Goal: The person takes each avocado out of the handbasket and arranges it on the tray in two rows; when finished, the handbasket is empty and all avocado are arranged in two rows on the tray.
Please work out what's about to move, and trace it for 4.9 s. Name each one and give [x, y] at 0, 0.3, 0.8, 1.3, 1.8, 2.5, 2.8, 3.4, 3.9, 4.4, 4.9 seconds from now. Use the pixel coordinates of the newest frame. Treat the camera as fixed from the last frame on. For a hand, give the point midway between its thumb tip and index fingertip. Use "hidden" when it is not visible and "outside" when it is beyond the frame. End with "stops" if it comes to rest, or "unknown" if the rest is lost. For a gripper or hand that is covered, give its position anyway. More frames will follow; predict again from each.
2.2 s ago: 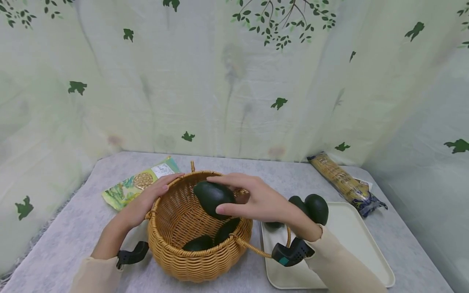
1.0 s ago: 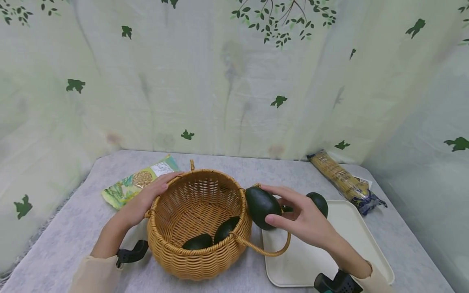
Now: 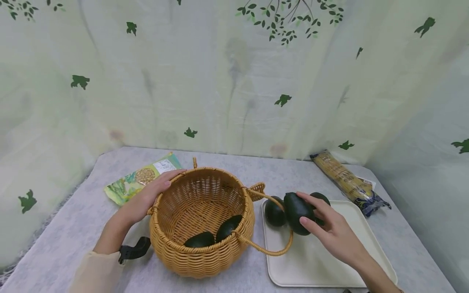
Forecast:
dark green avocado: [300, 213] [306, 218] [306, 230] [296, 240] [287, 246] [281, 253] stops
right hand: [292, 206] [298, 210] [294, 223] [284, 233] [275, 239] [274, 250] [274, 248] [281, 241] [291, 221] [260, 200] [232, 197]

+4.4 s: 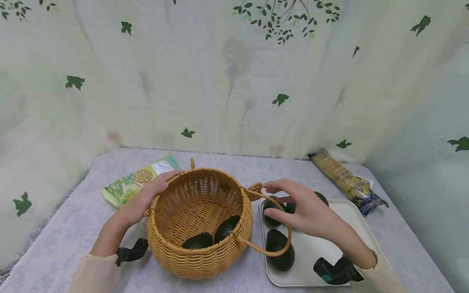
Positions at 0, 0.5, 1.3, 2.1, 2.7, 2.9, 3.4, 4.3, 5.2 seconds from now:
right hand: [257, 200] [229, 198] [197, 204] [180, 207] [183, 205] [180, 209] [176, 219] [184, 227] [179, 232]

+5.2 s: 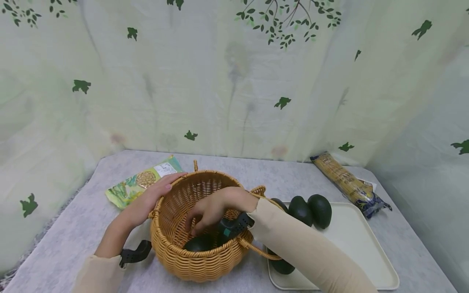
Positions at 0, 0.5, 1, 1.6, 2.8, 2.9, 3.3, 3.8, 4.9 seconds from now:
dark green avocado: [200, 244] [192, 241] [192, 242] [192, 241] [200, 223] [201, 223] [201, 223] [199, 218] [211, 211]
right hand: [183, 233] [184, 233] [182, 237] [183, 238] [189, 215] [189, 215] [190, 218] [189, 213] [205, 205]

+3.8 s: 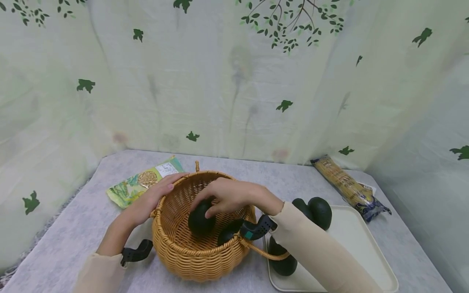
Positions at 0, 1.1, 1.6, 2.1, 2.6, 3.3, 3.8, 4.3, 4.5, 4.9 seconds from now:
dark green avocado: [202, 218] [215, 210] [228, 207] [240, 203] [258, 200] [286, 206] [304, 214] [316, 226] [317, 233] [316, 244]
right hand: [191, 213] [208, 205] [223, 200] [236, 194] [257, 190] [284, 198] [302, 206] [313, 217] [312, 224] [310, 233]

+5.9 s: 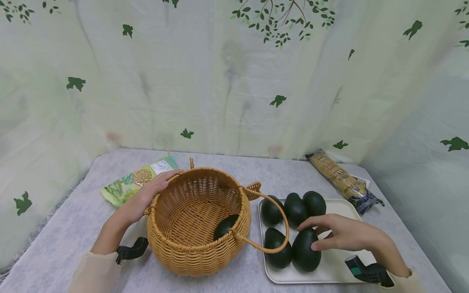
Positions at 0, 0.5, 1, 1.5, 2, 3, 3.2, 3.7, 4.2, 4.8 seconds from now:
dark green avocado: [306, 250] [307, 251] [307, 254] [307, 253] [305, 260] stops
right hand: [296, 237] [298, 235] [298, 240] [297, 240] [298, 234] [283, 198] [273, 192] [249, 188] [227, 191] [207, 196]

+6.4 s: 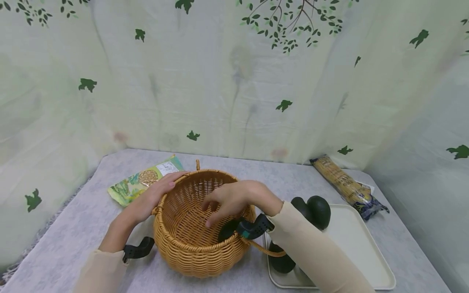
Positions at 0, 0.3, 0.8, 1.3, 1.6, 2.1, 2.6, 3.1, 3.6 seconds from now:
dark green avocado: [229, 230] [228, 230] [226, 230] [217, 232] [217, 233] [219, 230] [219, 231] [218, 229] [214, 230]
right hand: [196, 218] [195, 219] [190, 218] [196, 225] [197, 229] [199, 229] [201, 233] [201, 231] [196, 224]

